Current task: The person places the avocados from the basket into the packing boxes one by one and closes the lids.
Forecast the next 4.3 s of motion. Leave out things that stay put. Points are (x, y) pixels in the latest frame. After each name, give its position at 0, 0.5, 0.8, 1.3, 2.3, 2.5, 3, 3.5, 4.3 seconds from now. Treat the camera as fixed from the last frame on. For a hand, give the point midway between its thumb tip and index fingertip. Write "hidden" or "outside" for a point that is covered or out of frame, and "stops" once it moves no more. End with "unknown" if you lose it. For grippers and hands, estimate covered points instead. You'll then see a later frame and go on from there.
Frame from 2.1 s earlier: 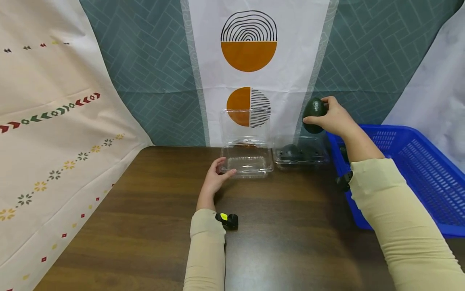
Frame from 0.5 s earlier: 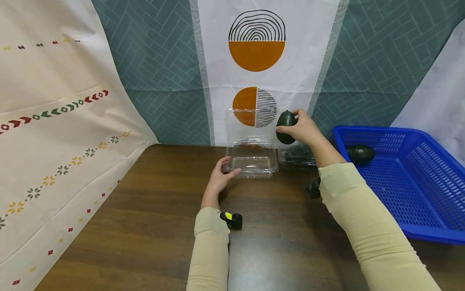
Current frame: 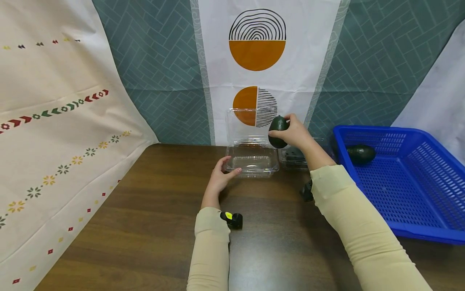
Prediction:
dark green avocado: (278, 132) (272, 139) (268, 146) (261, 155) (261, 161) stops
right hand: (276, 125) (270, 132) (264, 138) (255, 148) (253, 154) (253, 154) (252, 153) (273, 114) (360, 149)

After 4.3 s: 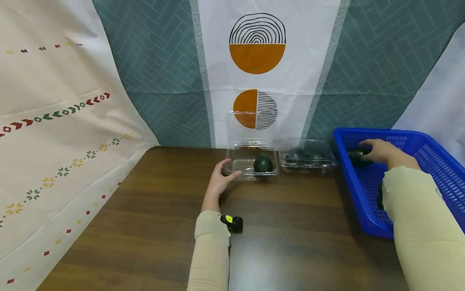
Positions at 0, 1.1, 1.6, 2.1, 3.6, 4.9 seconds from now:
dark green avocado: (360, 156) (364, 166) (368, 151) (373, 133) (304, 124) (259, 133)
right hand: (360, 151) (360, 167) unknown

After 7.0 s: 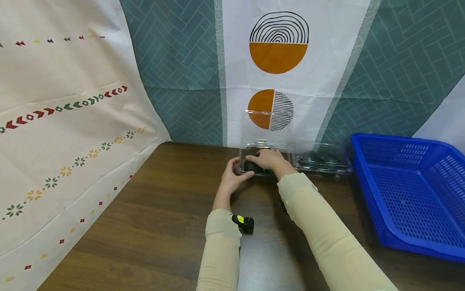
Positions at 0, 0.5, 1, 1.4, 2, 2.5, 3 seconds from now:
right hand: (251, 156) (256, 146) (293, 121) (292, 115) (288, 159) (285, 176) (284, 175)

